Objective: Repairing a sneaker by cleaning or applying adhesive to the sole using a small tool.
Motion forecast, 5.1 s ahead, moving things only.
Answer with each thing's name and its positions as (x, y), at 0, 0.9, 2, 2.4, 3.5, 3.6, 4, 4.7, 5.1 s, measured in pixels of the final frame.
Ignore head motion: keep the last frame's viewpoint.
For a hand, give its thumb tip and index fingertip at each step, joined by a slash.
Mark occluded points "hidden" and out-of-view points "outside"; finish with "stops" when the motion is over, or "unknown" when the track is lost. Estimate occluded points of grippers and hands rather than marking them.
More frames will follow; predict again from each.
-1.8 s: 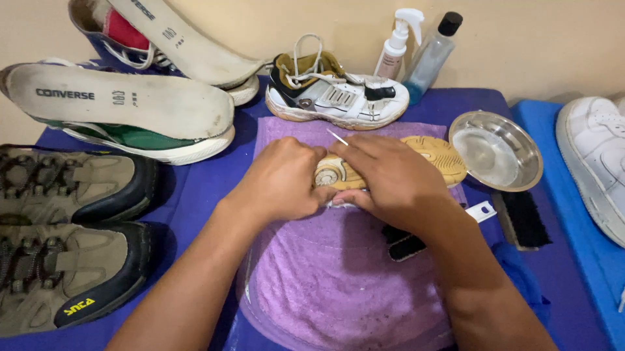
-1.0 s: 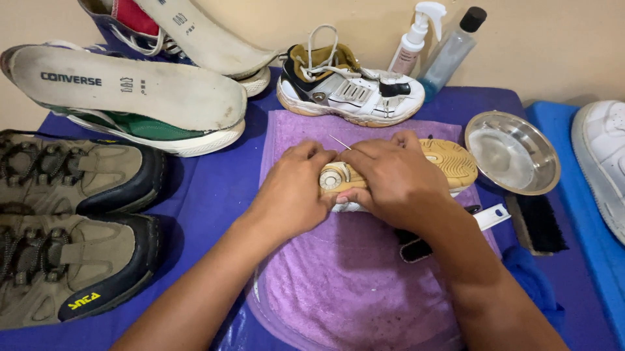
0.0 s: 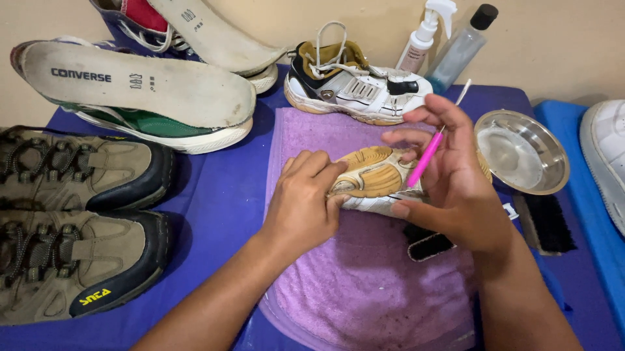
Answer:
pink-handled needle tool: (434, 144) (410, 173) (408, 171) stops
right hand: (393, 207)/(428, 101) (376, 174)/(386, 166) (375, 175)/(384, 168) stops

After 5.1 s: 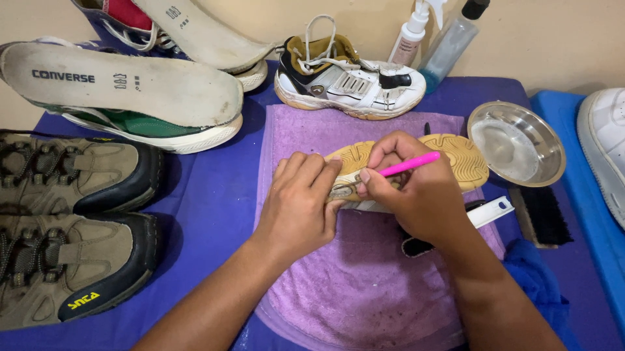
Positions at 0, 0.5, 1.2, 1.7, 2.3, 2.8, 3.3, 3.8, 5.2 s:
pink-handled needle tool: (395, 170) (394, 204) (418, 177) (382, 174) (380, 174) (381, 171) (381, 172) (447, 148) (509, 124)
left hand: (342, 196)/(340, 163) (338, 200)/(339, 162) (340, 200)/(338, 163) (336, 206)/(339, 164) (337, 207)/(339, 164) (337, 207)/(339, 165) (338, 208)/(340, 164) (338, 208)/(340, 164) (356, 208)/(340, 149)
right hand: (364, 175)/(373, 167) (363, 227)/(370, 221) (382, 182)/(382, 199) (355, 170)/(351, 176) (354, 170)/(352, 179) (355, 169)/(351, 178) (355, 169)/(352, 176) (417, 135)/(409, 163) (491, 101)/(470, 108)

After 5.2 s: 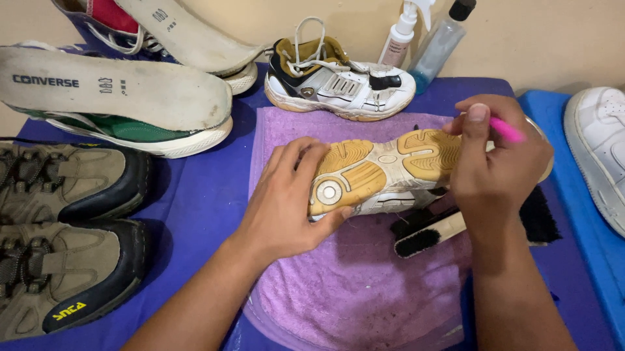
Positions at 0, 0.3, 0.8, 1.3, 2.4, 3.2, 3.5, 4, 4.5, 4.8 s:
white sneaker with tan sole: (391, 170) (393, 169) (394, 162) (401, 163) (427, 154) (402, 151) (415, 151) (399, 152) (382, 172) (370, 184)
pink-handled needle tool: (496, 124) (459, 135) (492, 127) (527, 122) (570, 141) (522, 130) (553, 103) (525, 104) (476, 123) (452, 129)
left hand: (347, 210)/(331, 151) (354, 211)/(331, 144) (355, 218)/(320, 140) (359, 229)/(320, 150) (345, 211)/(329, 176) (310, 195)/(312, 197) (324, 197)/(319, 191) (313, 181)/(296, 168) (298, 163)/(320, 164) (283, 183)/(304, 180)
right hand: (478, 102)/(459, 109) (437, 120)/(444, 130) (465, 113)/(470, 103) (502, 107)/(505, 97) (559, 112)/(542, 111) (503, 130)/(516, 88) (520, 147)/(540, 98) (556, 105)/(502, 87) (455, 113)/(441, 114) (429, 125)/(413, 126)

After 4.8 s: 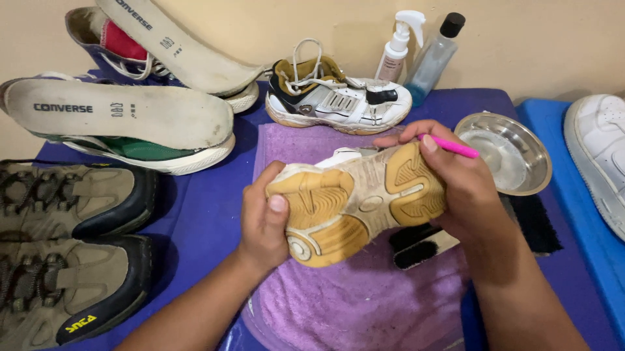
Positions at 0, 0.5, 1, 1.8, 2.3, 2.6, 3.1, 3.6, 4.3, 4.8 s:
white sneaker with tan sole: (363, 198) (351, 196) (343, 196) (341, 193) (347, 196) (389, 208) (377, 210) (377, 225) (380, 238) (363, 232)
pink-handled needle tool: (441, 143) (427, 146) (423, 150) (418, 151) (424, 151) (433, 134) (407, 138) (401, 146) (427, 164) (400, 150)
left hand: (277, 200)/(301, 195) (267, 181)/(301, 165) (277, 172)/(314, 161) (283, 172)/(310, 194) (289, 177)/(306, 205) (342, 225)/(344, 176) (342, 259)/(315, 141) (356, 268)/(363, 194) (341, 302)/(366, 192) (340, 294)/(356, 194)
right hand: (420, 140)/(405, 141) (417, 154)/(398, 141) (411, 160)/(392, 143) (412, 151)/(388, 144) (417, 148)/(391, 141) (437, 125)/(405, 129) (407, 133)/(384, 137) (410, 129)/(372, 143) (390, 151)/(378, 158) (380, 141)/(372, 144)

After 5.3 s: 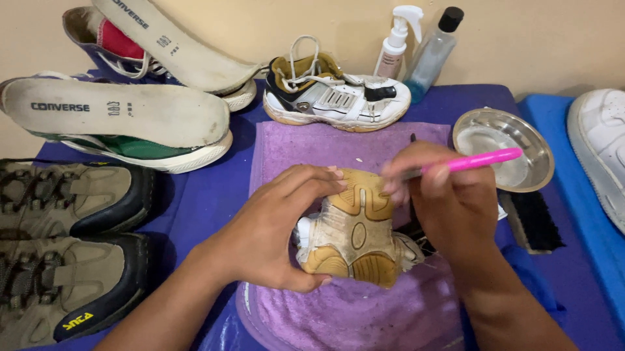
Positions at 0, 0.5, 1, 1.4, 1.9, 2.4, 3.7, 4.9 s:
white sneaker with tan sole: (353, 226) (349, 217) (347, 216) (338, 214) (344, 199) (339, 189) (341, 190) (351, 174)
pink-handled needle tool: (459, 164) (455, 162) (391, 174) (382, 185) (383, 156) (383, 160) (386, 182) (474, 175)
left hand: (327, 281)/(345, 192) (327, 265)/(331, 177) (328, 246)/(323, 164) (306, 194)/(314, 152) (343, 264)/(323, 138) (343, 220)/(322, 162) (345, 217)/(336, 169) (359, 195)/(343, 150)
right hand: (436, 169)/(387, 171) (431, 154)/(405, 162) (369, 172)/(359, 166) (358, 296)/(338, 165) (350, 266)/(355, 149) (336, 214)/(350, 155) (336, 222)/(350, 160) (444, 157)/(407, 162)

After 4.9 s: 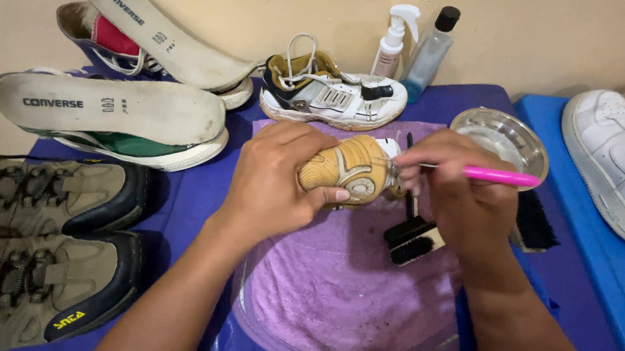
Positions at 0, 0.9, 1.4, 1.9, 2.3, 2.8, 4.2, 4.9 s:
pink-handled needle tool: (469, 172) (446, 166) (444, 171) (463, 165) (459, 177) (449, 192) (444, 191) (439, 190)
left hand: (355, 192)/(339, 148) (358, 195)/(341, 150) (357, 194)/(341, 150) (353, 202)/(338, 157) stops
right hand: (439, 153)/(403, 160) (416, 157)/(412, 168) (411, 160)/(406, 171) (448, 151)/(427, 167) (435, 170)/(423, 180) (422, 185)/(411, 186) (410, 184)/(403, 185) (405, 182)/(398, 187)

